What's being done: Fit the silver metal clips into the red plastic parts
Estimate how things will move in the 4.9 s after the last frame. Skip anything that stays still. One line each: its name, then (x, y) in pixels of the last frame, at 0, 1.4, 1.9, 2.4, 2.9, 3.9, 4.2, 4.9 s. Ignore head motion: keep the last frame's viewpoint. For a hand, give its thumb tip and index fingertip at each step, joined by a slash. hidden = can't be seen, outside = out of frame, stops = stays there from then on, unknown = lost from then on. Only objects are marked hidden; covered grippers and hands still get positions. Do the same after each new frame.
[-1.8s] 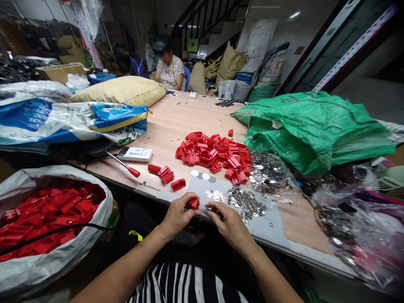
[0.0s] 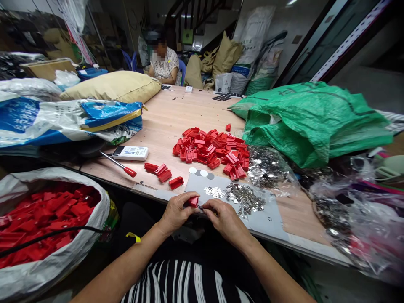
red plastic part: (194, 201) (197, 207) (195, 205) (195, 206) (184, 189) (180, 181) stops
red plastic part: hidden hidden hidden hidden hidden (234, 172) (231, 172) (204, 208)
left hand: (199, 208)/(200, 196) (195, 197)/(194, 202) (191, 195)/(195, 198) (192, 196)/(195, 198) (178, 188)/(184, 188) (183, 195)/(186, 191) (185, 196)/(187, 193) (201, 204)/(202, 195)
right hand: (206, 209)/(202, 210) (204, 211)/(196, 197) (203, 207)/(197, 200) (203, 202)/(194, 201) (244, 182)/(240, 175) (244, 179)/(240, 175) (238, 176)/(231, 169) (209, 217)/(199, 214)

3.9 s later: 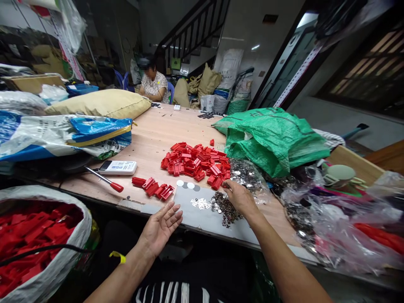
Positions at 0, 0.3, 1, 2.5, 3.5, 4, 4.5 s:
red plastic part: (217, 183) (214, 182) (189, 218) (186, 219) (184, 219) (185, 222) (185, 223)
left hand: (170, 207)/(173, 203) (172, 208)/(174, 205) (187, 214)/(188, 205) (186, 218)/(187, 208) (185, 218)/(184, 205) (185, 221)/(185, 206) (182, 216)/(187, 212)
right hand: (226, 189)/(222, 185) (220, 186)/(214, 180) (194, 226)/(185, 225) (221, 195)/(219, 196) (218, 206)/(215, 205) (213, 215)/(211, 212) (219, 216)/(216, 215)

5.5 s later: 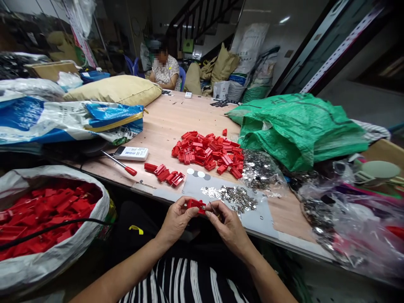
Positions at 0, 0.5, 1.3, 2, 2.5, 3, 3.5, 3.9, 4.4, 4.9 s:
red plastic part: (196, 206) (195, 207) (193, 215) (199, 223) (203, 221) (202, 221) (201, 228) (186, 205) (182, 202) (187, 204)
thin metal tool: (211, 210) (208, 207) (207, 213) (213, 213) (218, 214) (215, 212) (213, 218) (216, 193) (213, 194) (209, 194)
silver metal clip: hidden hidden hidden hidden hidden hidden hidden hidden (206, 189) (199, 199)
left hand: (198, 207)/(198, 201) (200, 215)/(196, 200) (201, 222)/(198, 209) (206, 229)/(204, 216) (210, 229)/(208, 215) (208, 227)/(206, 215) (207, 238)/(206, 224) (189, 208)/(187, 200) (186, 206)/(183, 197) (193, 208)/(189, 200)
right hand: (207, 211)/(206, 213) (208, 209)/(205, 209) (203, 214)/(199, 214) (209, 221)/(204, 224) (211, 218)/(213, 220) (208, 217)/(213, 218) (209, 229)/(207, 222) (211, 194)/(212, 195) (208, 188)/(209, 189) (199, 199)/(202, 200)

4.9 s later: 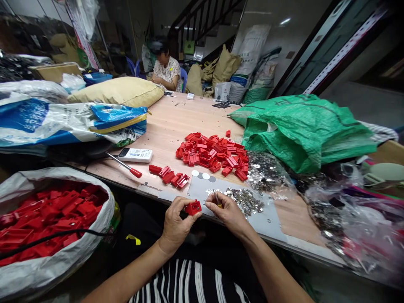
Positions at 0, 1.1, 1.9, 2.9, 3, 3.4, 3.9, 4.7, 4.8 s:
red plastic part: (193, 207) (197, 209) (193, 199) (196, 197) (196, 198) (196, 199) (194, 199) (195, 207) (195, 207)
thin metal tool: (216, 197) (212, 203) (203, 204) (203, 205) (202, 206) (202, 207) (204, 204) hidden hidden
left hand: (199, 212)/(196, 204) (204, 214)/(201, 205) (198, 205)/(200, 191) (198, 206)/(202, 194) (198, 205)/(202, 194) (199, 206)/(202, 194) (199, 206)/(200, 196) (193, 198)/(194, 202) (192, 198)/(196, 200)
right hand: (206, 202)/(209, 203) (203, 205)/(203, 206) (206, 206)/(203, 201) (207, 207)/(202, 208) (206, 207)/(201, 208) (205, 207)/(200, 207) (207, 206)/(201, 203) (203, 214)/(196, 196) (203, 214)/(195, 197)

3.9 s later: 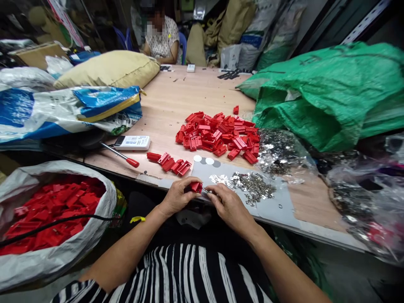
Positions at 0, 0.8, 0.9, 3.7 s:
red plastic part: (196, 187) (196, 197) (196, 197) hidden
left hand: (201, 195)/(202, 184) (193, 188)/(194, 192) (192, 188)/(196, 190) (183, 159)/(175, 149)
right hand: (210, 194)/(204, 191) (205, 204)/(197, 185) (205, 204)/(196, 187) unknown

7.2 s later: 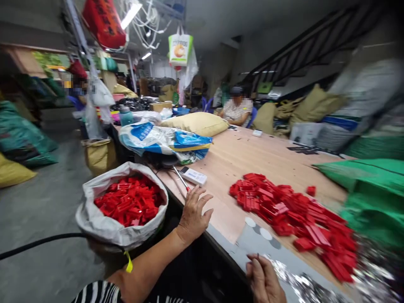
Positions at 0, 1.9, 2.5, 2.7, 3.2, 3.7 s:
thin metal tool: hidden hidden hidden (273, 279) outside outside
red plastic part: hidden (245, 209) (240, 212) (236, 211) (230, 210) (236, 243)
left hand: (209, 209)/(213, 197) (244, 217)/(251, 208) (243, 217)/(248, 208) (238, 216)/(244, 208) (234, 213)/(235, 205) (236, 230)/(246, 236)

